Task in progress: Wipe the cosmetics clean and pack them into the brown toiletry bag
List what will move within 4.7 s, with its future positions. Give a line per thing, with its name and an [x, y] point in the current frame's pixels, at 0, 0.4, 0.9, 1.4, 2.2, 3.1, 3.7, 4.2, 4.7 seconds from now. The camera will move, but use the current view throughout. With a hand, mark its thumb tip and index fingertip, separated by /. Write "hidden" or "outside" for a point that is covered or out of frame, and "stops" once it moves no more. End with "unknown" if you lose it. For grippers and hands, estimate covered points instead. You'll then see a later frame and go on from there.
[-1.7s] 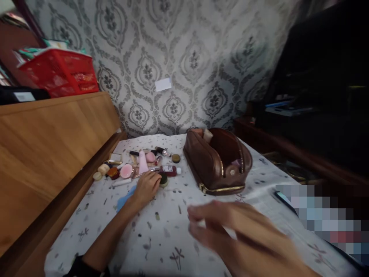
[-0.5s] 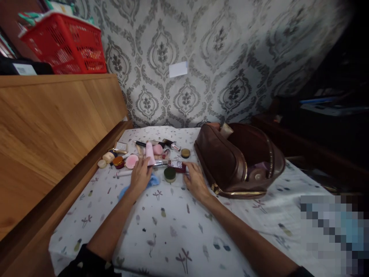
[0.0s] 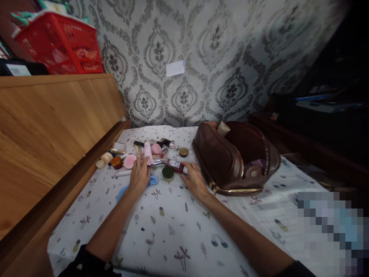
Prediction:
shiny silver tube: [157, 162] [160, 162] [159, 161] [154, 156] [164, 160] [167, 159] stops
left hand: [148, 167]/[149, 157] [153, 166]/[160, 158] [156, 164]/[160, 157] [159, 159]/[156, 150] [162, 167]/[163, 158] [164, 169]/[163, 159] [162, 167]/[161, 165] [162, 168]/[163, 163] [164, 168]/[165, 163]

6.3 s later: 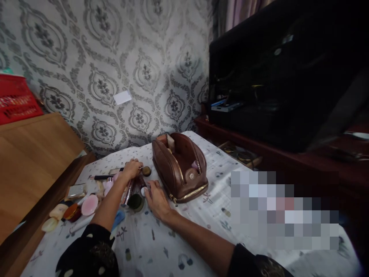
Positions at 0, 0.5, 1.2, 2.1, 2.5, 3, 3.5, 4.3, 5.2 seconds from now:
black perfume bottle with silver cap: [124, 164] [121, 159] [121, 207] [128, 215] [130, 213] [125, 219] [121, 227] [117, 227] [115, 226]
light blue cloth: [118, 219] [118, 219] [118, 219] [116, 206] [122, 205] [129, 209] [124, 225] [121, 221] [120, 221]
right hand: [146, 189]/[145, 184] [145, 189]/[144, 183] [125, 214]/[126, 197] [124, 219]/[128, 216] [125, 223]/[130, 213] [125, 215]/[128, 224] [116, 242]/[128, 237] [121, 222]/[121, 232] [116, 239]/[121, 226]

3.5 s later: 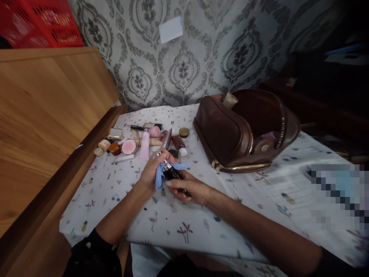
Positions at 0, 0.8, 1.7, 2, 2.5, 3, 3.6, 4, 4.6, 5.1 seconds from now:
black perfume bottle with silver cap: [171, 173] [167, 172] [165, 170] [165, 173] [163, 172] [161, 171] [160, 175] [159, 176] [159, 173] [161, 170]
light blue cloth: [162, 172] [160, 168] [159, 168] [158, 169] [156, 169] [155, 168] [154, 170] [153, 172] [158, 169] [159, 169]
left hand: [168, 153]/[167, 160] [161, 150]/[162, 159] [159, 151]/[162, 159] [157, 151]/[160, 158] [155, 151]/[159, 157] [153, 151]/[157, 154] [153, 153]/[157, 155] [154, 153]/[156, 157] [157, 160]/[162, 153] [162, 162]/[165, 155]
right hand: [165, 183]/[171, 182] [170, 169]/[164, 176] [165, 180]/[163, 172] [167, 176]/[163, 175] [166, 178]/[163, 174] [166, 177]/[163, 175] [166, 176]/[162, 180] [162, 184]/[160, 180] [167, 181]/[160, 181] [164, 181]/[161, 177]

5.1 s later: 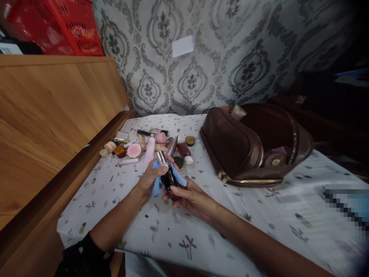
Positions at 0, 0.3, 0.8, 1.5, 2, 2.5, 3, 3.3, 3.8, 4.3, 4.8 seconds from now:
black perfume bottle with silver cap: [167, 175] [171, 166] [175, 177] [184, 173] [191, 181] [226, 197] [233, 200] [245, 203] [261, 212] [274, 217] outside
light blue cloth: [163, 175] [171, 175] [169, 183] [171, 186] [171, 189] [182, 195] [183, 200] [195, 205] [195, 198] [157, 162] [152, 176]
left hand: [169, 166]/[171, 161] [177, 177]/[178, 163] [182, 189]/[185, 175] [183, 185]/[184, 176] [196, 195]/[194, 185] [216, 209]/[208, 190] [217, 211]/[209, 189] [235, 222]/[226, 200] [227, 202]/[218, 195] [171, 166]/[163, 154] [238, 149]/[234, 134]
right hand: [170, 187]/[166, 183] [174, 181]/[168, 179] [184, 165]/[180, 163] [195, 158]/[190, 152] [199, 177]/[195, 166] [297, 209]/[262, 183] [317, 262]/[251, 192] [282, 232]/[245, 192] [263, 215]/[261, 210] [277, 227]/[269, 208] outside/[342, 190]

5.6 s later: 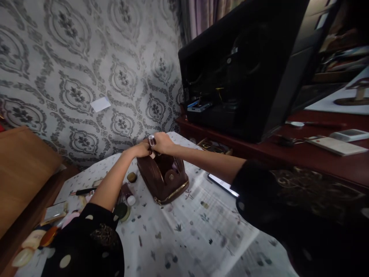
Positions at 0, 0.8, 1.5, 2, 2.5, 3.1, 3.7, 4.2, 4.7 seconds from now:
left hand: [150, 153]/[151, 152] [152, 156]/[150, 160] [154, 148]/[153, 149] [153, 149]/[151, 145] [147, 144]/[148, 142] [121, 184]/[124, 183] [116, 215]/[120, 215] outside unknown
right hand: [154, 146]/[153, 143] [151, 151]/[154, 149] [152, 148]/[155, 145] [152, 148]/[155, 145] [154, 149]/[156, 148] [155, 151]/[156, 148] [164, 165]/[161, 165] [162, 163]/[162, 166] [153, 157]/[155, 158]

